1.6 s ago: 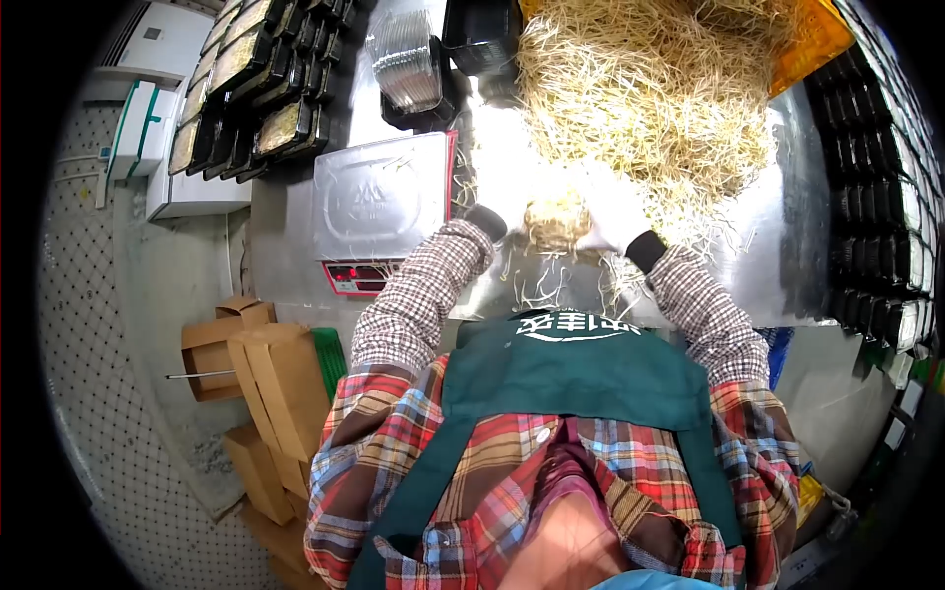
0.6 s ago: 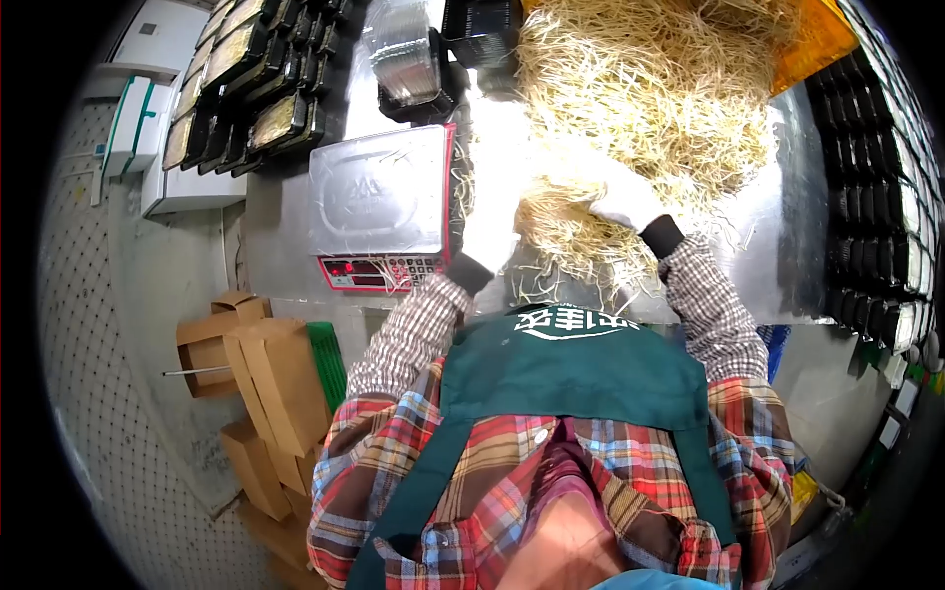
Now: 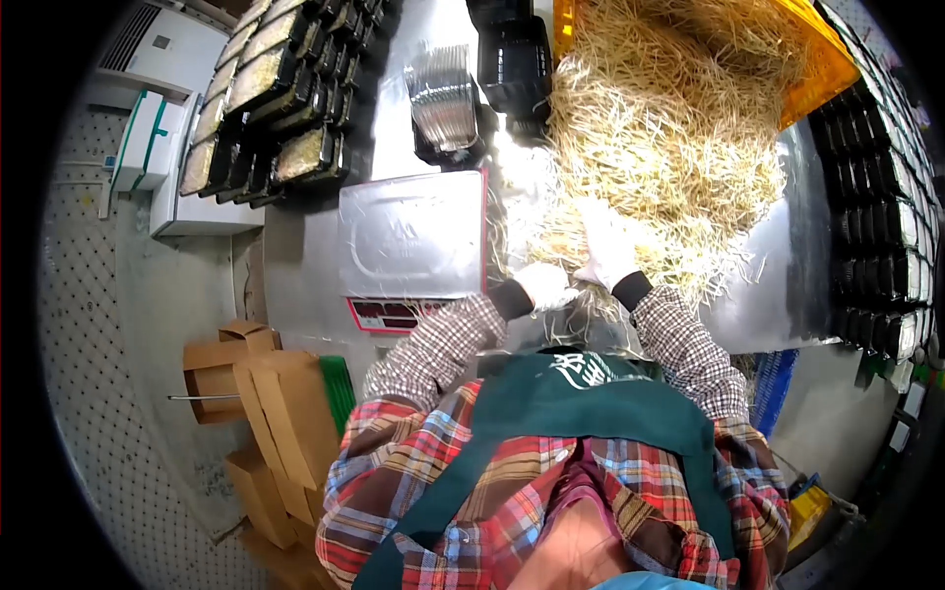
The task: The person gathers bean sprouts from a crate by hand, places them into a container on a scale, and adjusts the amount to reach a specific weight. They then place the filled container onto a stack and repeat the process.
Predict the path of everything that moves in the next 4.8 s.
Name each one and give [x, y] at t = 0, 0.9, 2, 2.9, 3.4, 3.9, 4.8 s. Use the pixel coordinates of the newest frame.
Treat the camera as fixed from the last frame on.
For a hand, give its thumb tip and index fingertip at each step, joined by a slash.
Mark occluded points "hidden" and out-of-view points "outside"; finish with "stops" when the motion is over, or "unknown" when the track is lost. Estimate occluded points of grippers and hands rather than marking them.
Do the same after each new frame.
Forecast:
bunch of bean sprouts: [561, 236] [631, 200] [428, 246] [429, 239] [437, 235] [399, 250] [403, 269]
black plastic tray: hidden hidden [445, 233] [415, 244] [420, 240] [419, 243] [399, 267]
left hand: [574, 279]/[564, 272] outside [422, 239]/[422, 215] [417, 236]/[406, 214] [420, 242]/[412, 212] [344, 209]/[354, 193] [398, 240]/[385, 207]
right hand: [586, 257]/[585, 205] [634, 231]/[634, 195] [438, 244]/[414, 217] [457, 255]/[418, 196] [509, 200]/[509, 196] [423, 239]/[405, 212] [410, 264]/[386, 218]

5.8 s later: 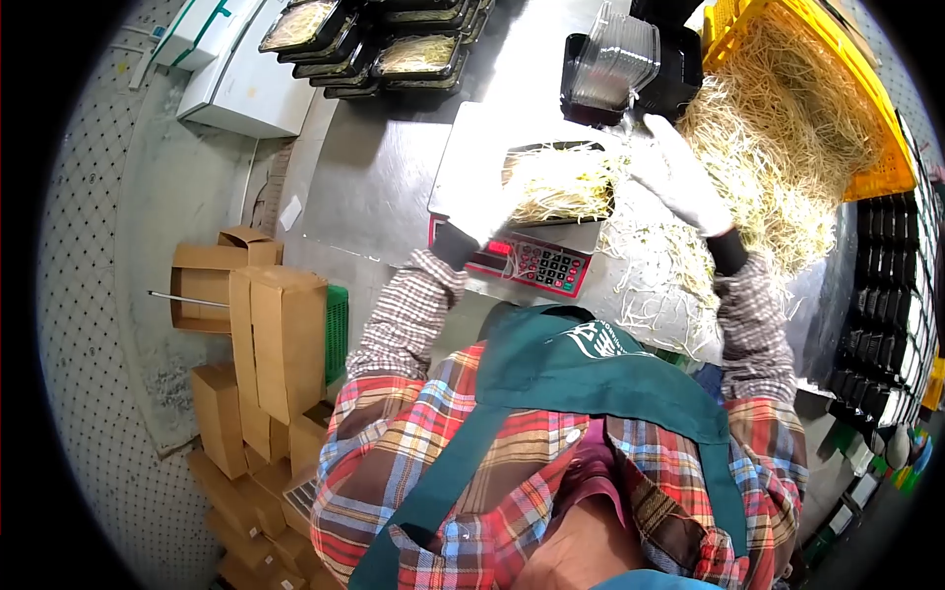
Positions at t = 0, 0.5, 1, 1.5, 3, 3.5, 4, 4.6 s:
bunch of bean sprouts: [561, 183] [557, 192] [556, 190] [580, 188] [564, 200] [571, 188] [573, 188] [553, 188]
black plastic tray: [558, 186] [548, 190] [545, 191] [557, 188] [544, 201] [545, 189] stops
left hand: [529, 175]/[517, 142] [538, 182]/[538, 156] [556, 204]/[536, 150] [570, 208]/[571, 164] [546, 186]/[537, 158] [559, 172]/[555, 155] [552, 171]/[551, 154] [536, 181]/[523, 151]
right hand: [638, 167]/[646, 129] [556, 186]/[554, 150] [592, 207]/[594, 156] [706, 192]/[707, 185] [542, 135]/[536, 127] [620, 177]/[612, 145] [695, 156]/[690, 147] [552, 179]/[548, 146]

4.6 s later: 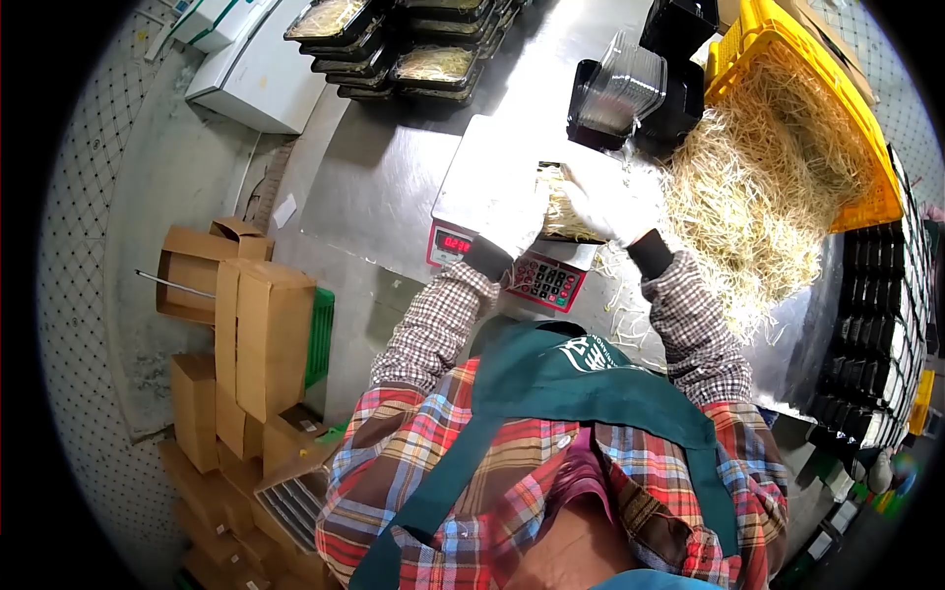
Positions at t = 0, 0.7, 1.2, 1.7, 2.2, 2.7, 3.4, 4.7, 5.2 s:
bunch of bean sprouts: [561, 204] [577, 205] [581, 205] [564, 200] [580, 203] [548, 201] [567, 203] [553, 201] [573, 201]
left hand: [544, 196]/[534, 167] [559, 204]/[561, 173] [565, 205]/[565, 170] [553, 210]/[533, 159] [580, 215]/[586, 177] [504, 185]/[494, 156] [551, 196]/[553, 168] [485, 184]/[484, 175] [563, 200]/[570, 171]
right hand: [563, 194]/[561, 163] [598, 244]/[611, 194] [677, 209]/[676, 200] [593, 221]/[608, 170] [655, 205]/[652, 197] [580, 189]/[579, 173] [566, 221]/[556, 176] [606, 214]/[602, 200] [661, 206]/[660, 198]

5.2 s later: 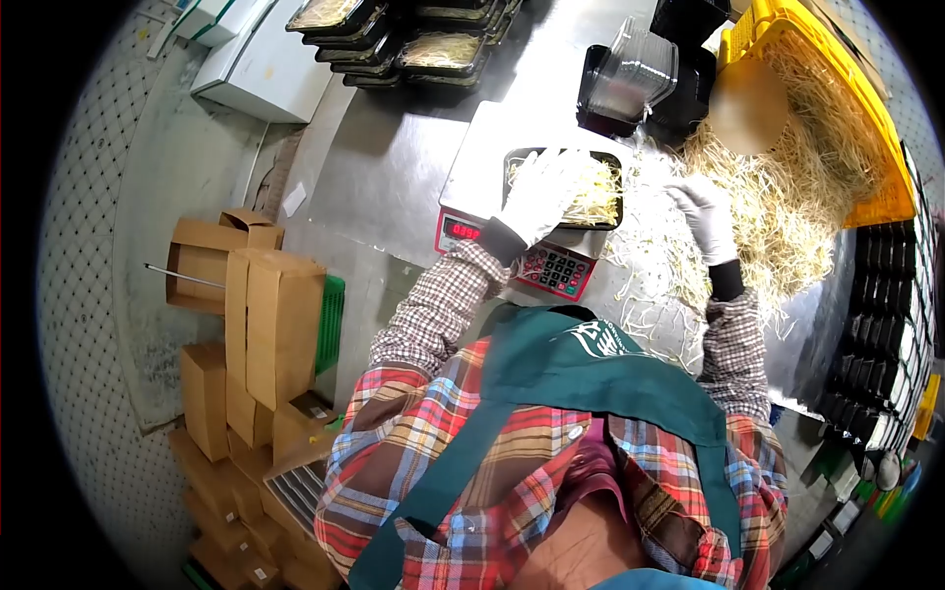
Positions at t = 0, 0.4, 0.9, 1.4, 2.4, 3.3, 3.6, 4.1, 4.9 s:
bunch of bean sprouts: [582, 189] [559, 190] [561, 188] [553, 187] [564, 189] [566, 187] [566, 187] [566, 187] [580, 187]
clear plastic lid: hidden hidden hidden hidden hidden hidden [643, 54] [562, 173] [569, 185]
left hand: [571, 188]/[578, 158] [449, 173]/[446, 141] [539, 195]/[509, 159] [561, 201]/[562, 153] [551, 215]/[566, 145] [537, 183]/[549, 148] [449, 171]/[438, 142] [450, 127]/[491, 119] [569, 174]/[564, 140]
right hand: [671, 195]/[671, 187] [732, 198]/[731, 190] [600, 203]/[598, 172] [567, 186]/[561, 160] [568, 223]/[565, 161] [619, 141]/[616, 114] [668, 69]/[679, 66] [669, 196]/[651, 190] [616, 156]/[619, 158]

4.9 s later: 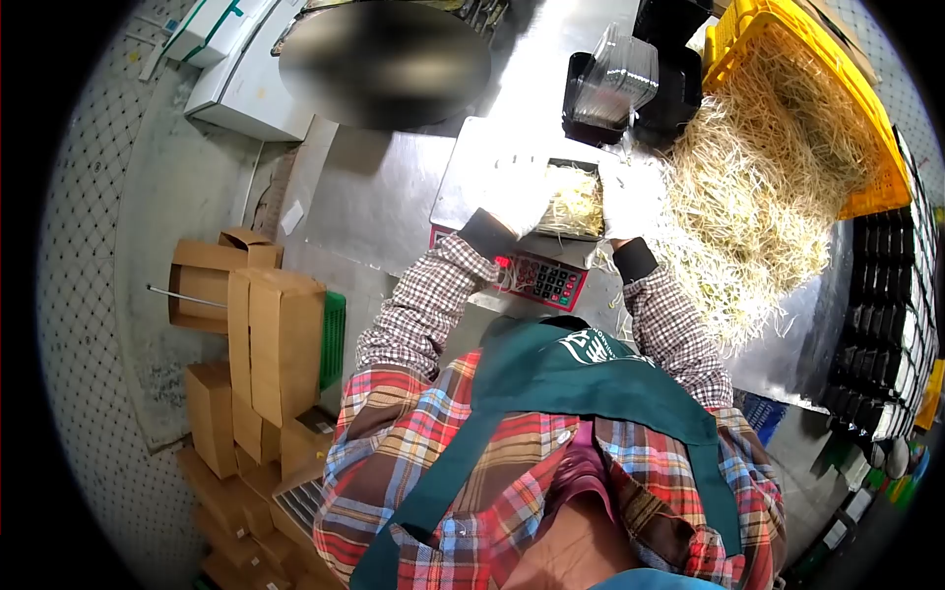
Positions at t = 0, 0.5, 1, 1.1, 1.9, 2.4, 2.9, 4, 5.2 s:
bunch of bean sprouts: [567, 199] [567, 203] [546, 201] [547, 201] [526, 192] [512, 181] [414, 57] stops
black plastic tray: [555, 201] [555, 203] [547, 203] [548, 202] [529, 196] [525, 185] [415, 61] stops
clear plastic lid: [555, 198] [555, 200] [548, 199] [548, 199] [529, 192] [524, 180] [414, 56] stops
bunch of bean sprouts: hidden hidden hidden hidden hidden hidden hidden [733, 204] [711, 262]
left hand: [555, 186]/[548, 153] [553, 196]/[544, 159] [495, 159]/[496, 152] [496, 155]/[498, 150] [481, 205]/[492, 210] [524, 211]/[525, 218] [406, 73]/[409, 70] [717, 182]/[736, 169] [681, 259]/[697, 234]
right hand: [601, 166]/[605, 167] [594, 183]/[607, 179] [597, 199]/[606, 196] [595, 196]/[604, 195] [551, 159]/[565, 132] [521, 144]/[524, 127] [666, 274]/[690, 261] [741, 230]/[753, 183] [726, 288]/[735, 238]

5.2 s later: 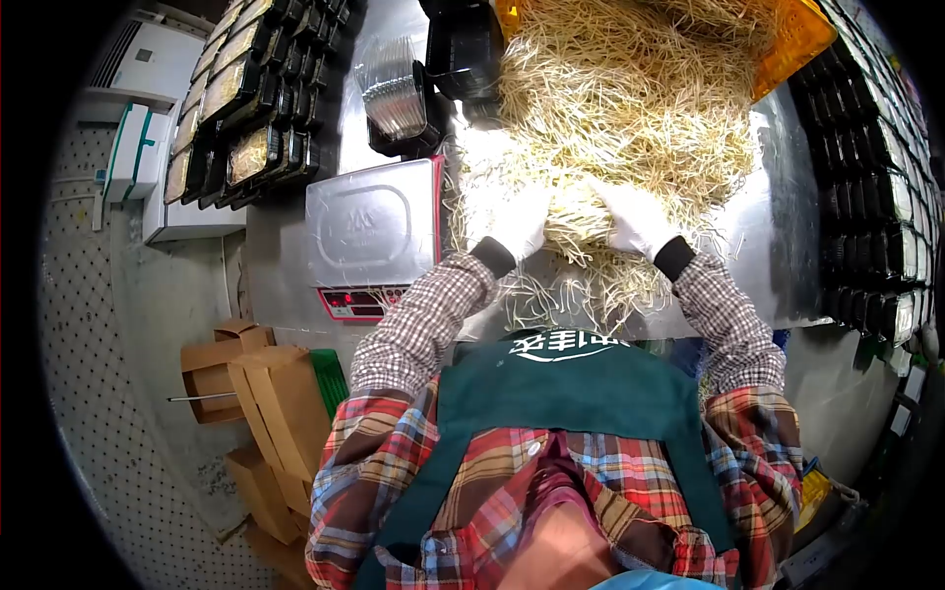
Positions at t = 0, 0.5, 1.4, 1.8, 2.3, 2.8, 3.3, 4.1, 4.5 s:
bunch of bean sprouts: [576, 217] [575, 216] [541, 225] [545, 223] [585, 213] [518, 200] [495, 214] [516, 190] [602, 170]
left hand: [541, 227]/[548, 192] [539, 216]/[541, 207] [523, 242]/[518, 189] [523, 203]/[525, 190] [532, 216]/[525, 202] [504, 261]/[499, 248] [523, 264]/[517, 254] [448, 15]/[442, 13] outside
right hand: [609, 238]/[592, 178] [623, 221]/[597, 187] [570, 250]/[556, 187] [583, 228]/[568, 187] [659, 197]/[647, 184] [535, 217]/[532, 156] [529, 230]/[521, 172] [538, 216]/[543, 161] [593, 201]/[611, 157]

